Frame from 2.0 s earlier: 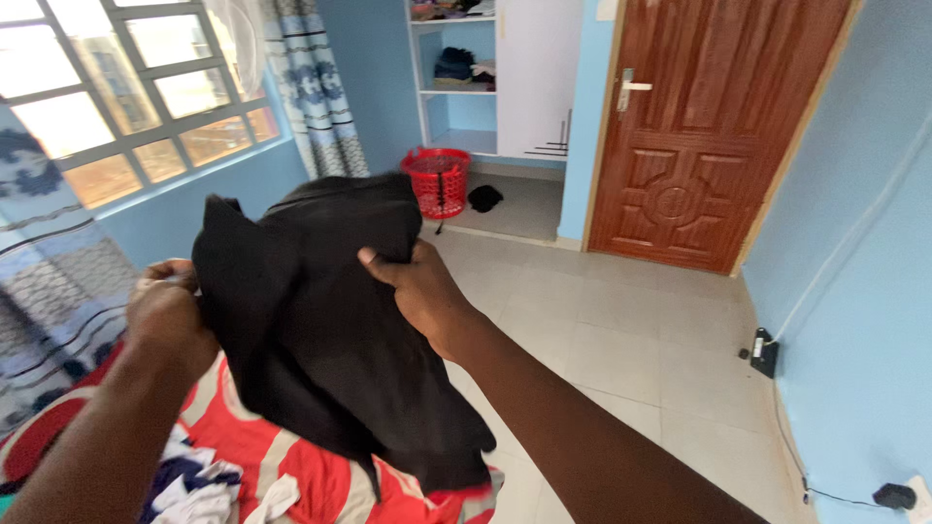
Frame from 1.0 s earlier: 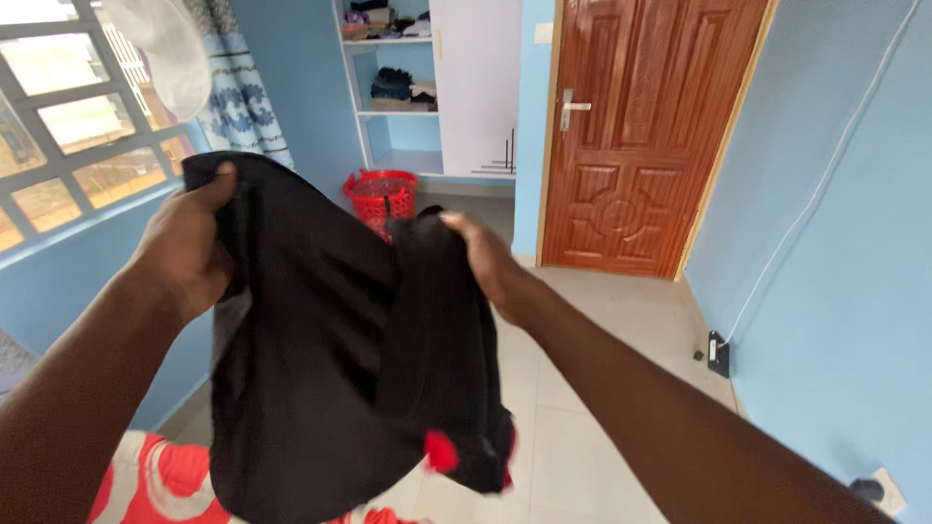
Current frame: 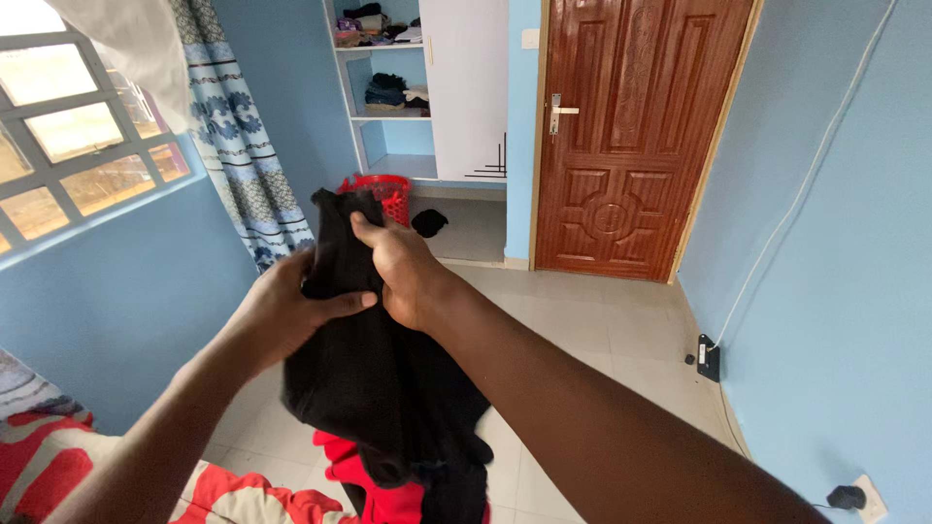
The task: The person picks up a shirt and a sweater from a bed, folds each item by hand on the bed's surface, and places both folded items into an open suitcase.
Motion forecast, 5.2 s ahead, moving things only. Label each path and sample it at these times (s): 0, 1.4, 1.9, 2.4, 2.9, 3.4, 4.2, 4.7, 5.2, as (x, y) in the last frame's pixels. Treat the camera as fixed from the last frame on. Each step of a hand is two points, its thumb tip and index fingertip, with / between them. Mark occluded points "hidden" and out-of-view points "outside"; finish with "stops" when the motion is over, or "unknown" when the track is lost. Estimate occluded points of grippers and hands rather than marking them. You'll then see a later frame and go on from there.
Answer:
black polo shirt with red collar: (382, 378) (367, 383) (356, 349) (375, 387) (384, 423) (334, 398) outside outside outside
left hand: (374, 300)/(347, 266) (256, 305)/(244, 251) (170, 252)/(189, 232) (204, 242)/(204, 271) (240, 337)/(266, 336) (32, 344)/(41, 337) outside unknown
right hand: (360, 214)/(346, 227) (360, 267)/(399, 234) (503, 273)/(501, 275) (493, 334)/(488, 322) (469, 270)/(460, 289) (470, 270)/(460, 285) (365, 397)/(338, 439) outside outside

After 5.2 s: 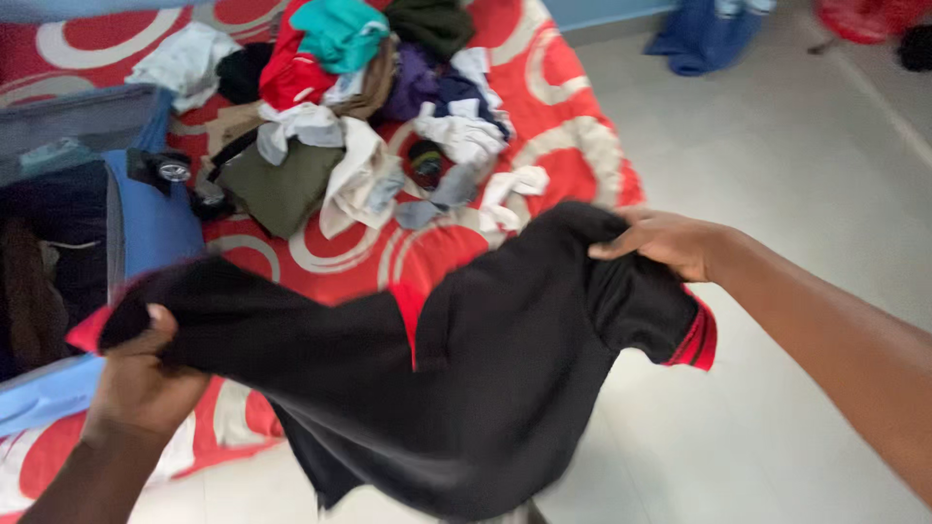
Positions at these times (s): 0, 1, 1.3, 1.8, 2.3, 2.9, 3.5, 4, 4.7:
black polo shirt with red collar: (430, 371) (403, 328) (405, 338) (415, 344) (440, 333) (454, 322) (441, 316) (413, 326) (403, 345)
left hand: (161, 297)/(185, 277) (324, 381)/(299, 376) (278, 370)/(271, 363) (322, 374)/(275, 371) (400, 274)/(341, 256) (344, 266)/(314, 264) (445, 282)/(433, 251) (357, 342)/(329, 332) (299, 416)/(271, 415)
right hand: (595, 254)/(584, 230) (517, 330)/(540, 333) (523, 355)/(528, 340) (565, 295)/(571, 292) (561, 269)/(552, 265) (553, 256)/(542, 257) (483, 299)/(490, 247) (508, 303)/(493, 275) (512, 337)/(528, 337)

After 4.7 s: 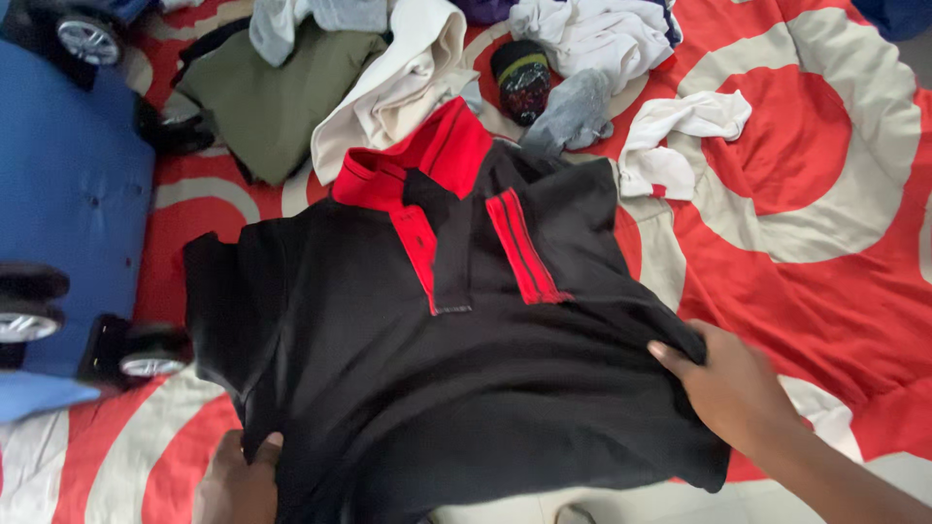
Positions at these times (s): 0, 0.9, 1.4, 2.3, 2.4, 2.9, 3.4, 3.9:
black polo shirt with red collar: (444, 342) (487, 405) (547, 394) (534, 365) (539, 365) (538, 368) (524, 372) (508, 373)
left hand: (276, 441)/(234, 435) (574, 280)/(539, 247) (598, 224)/(593, 236) (583, 272)/(587, 271) (569, 283)/(576, 266) (604, 238)/(602, 229) (581, 219)/(585, 195) (572, 224)/(535, 232)
right hand: (651, 343)/(670, 345) (678, 342)/(672, 310) (714, 345)/(728, 307) (701, 318)/(670, 320) (704, 313)/(676, 316) (647, 301)/(650, 328) (582, 355)/(571, 372) (650, 335)/(637, 343)

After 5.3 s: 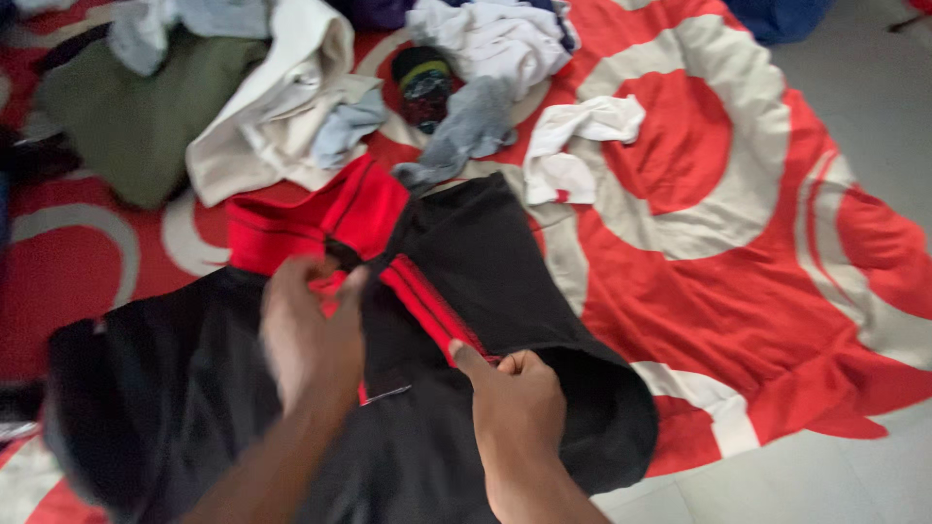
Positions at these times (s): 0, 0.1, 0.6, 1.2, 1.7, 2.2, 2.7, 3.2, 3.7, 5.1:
black polo shirt with red collar: (379, 378) (366, 378) (370, 384) (377, 387) (378, 382) (389, 373) (399, 375) (388, 382) (372, 367) (376, 333)
left hand: (361, 279)/(327, 278) (285, 350)/(224, 355) (127, 427)/(120, 429) (134, 455)/(109, 435) (143, 360)/(118, 315) (135, 263)/(110, 260) (154, 374)/(174, 391) (199, 346)/(159, 281) (216, 456)/(160, 398) (153, 233)/(119, 184)
right hand: (459, 352)/(487, 390) (440, 359)/(474, 386) (139, 508)/(180, 409) (191, 374)/(185, 391) (207, 420)/(209, 353) (219, 396)/(210, 342) (224, 350)/(232, 332) (237, 349)/(249, 307) (194, 429)/(181, 363) (497, 146)/(497, 146)

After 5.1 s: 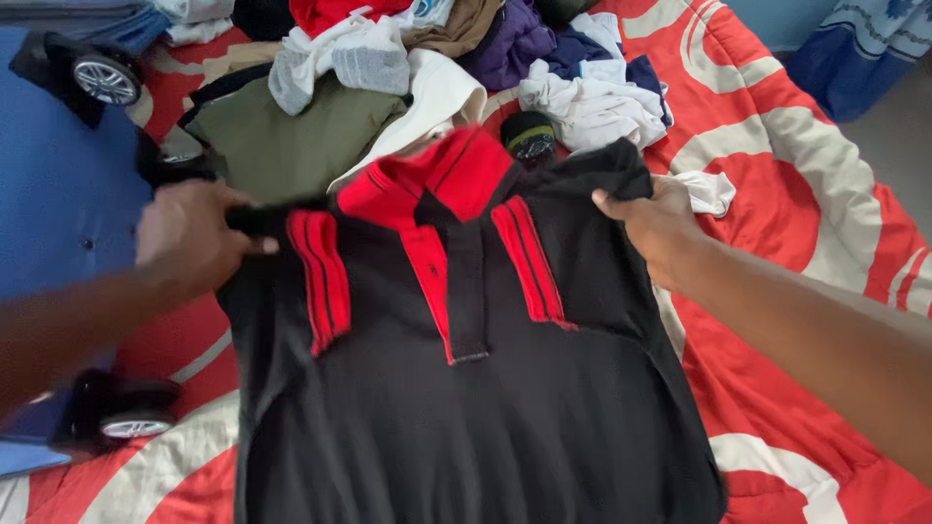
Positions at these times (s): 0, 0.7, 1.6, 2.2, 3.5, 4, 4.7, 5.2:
black polo shirt with red collar: (466, 357) (456, 318) (476, 417) (461, 409) (406, 358) (424, 374) stops
left hand: (273, 247)/(250, 202) (242, 190)/(228, 176) (317, 375)/(275, 371) (284, 310)/(299, 315) (215, 312)/(214, 331) (317, 323)/(323, 340) (361, 351)/(359, 362) (353, 364)/(341, 375)
right hand: (595, 194)/(592, 193) (599, 173)/(605, 165) (666, 304)/(646, 330) (590, 268)/(578, 287) (577, 298)/(579, 302) (540, 326)/(536, 340) (530, 345)/(525, 349) (555, 336)/(544, 344)

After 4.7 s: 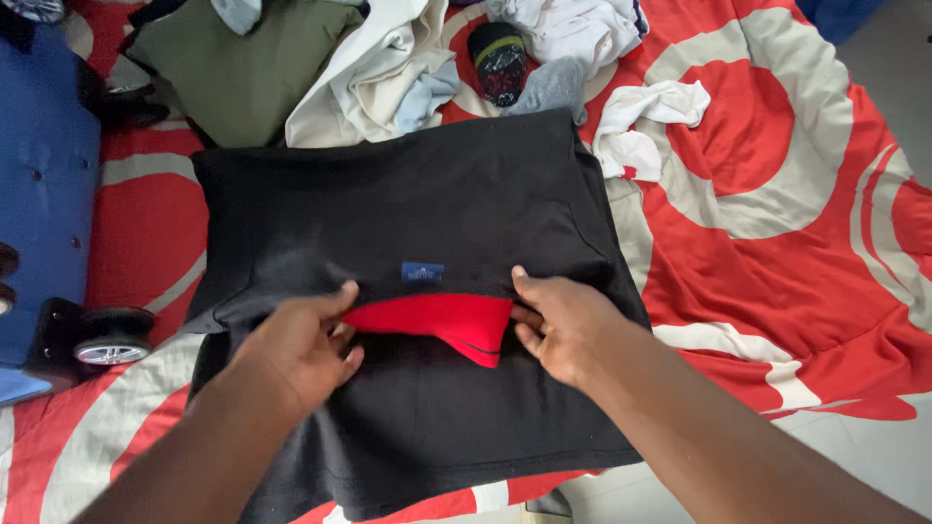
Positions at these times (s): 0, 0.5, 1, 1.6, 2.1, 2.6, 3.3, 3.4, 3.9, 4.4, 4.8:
black polo shirt with red collar: (415, 306) (413, 308) (412, 309) (405, 306) (421, 289) (439, 286) (447, 272) (446, 271) (446, 268) (459, 247) (453, 191)
left hand: (345, 287)/(345, 300) (338, 300)/(329, 313) (222, 391)/(177, 392) (211, 423)/(173, 443) (188, 249)/(186, 255) (264, 206)/(244, 184) (258, 172)/(264, 165) (255, 162)/(262, 156) (247, 143)/(267, 158) (276, 105)/(245, 122) (246, 32)/(210, 47)
right hand: (516, 268)/(511, 274) (540, 257)/(530, 268) (604, 315)/(631, 309) (617, 334)/(611, 352) (598, 231)/(606, 207) (587, 183)/(589, 159) (609, 132)/(602, 125) (615, 124)/(609, 123) (619, 113)/(617, 129) (601, 73)/(601, 72) outside

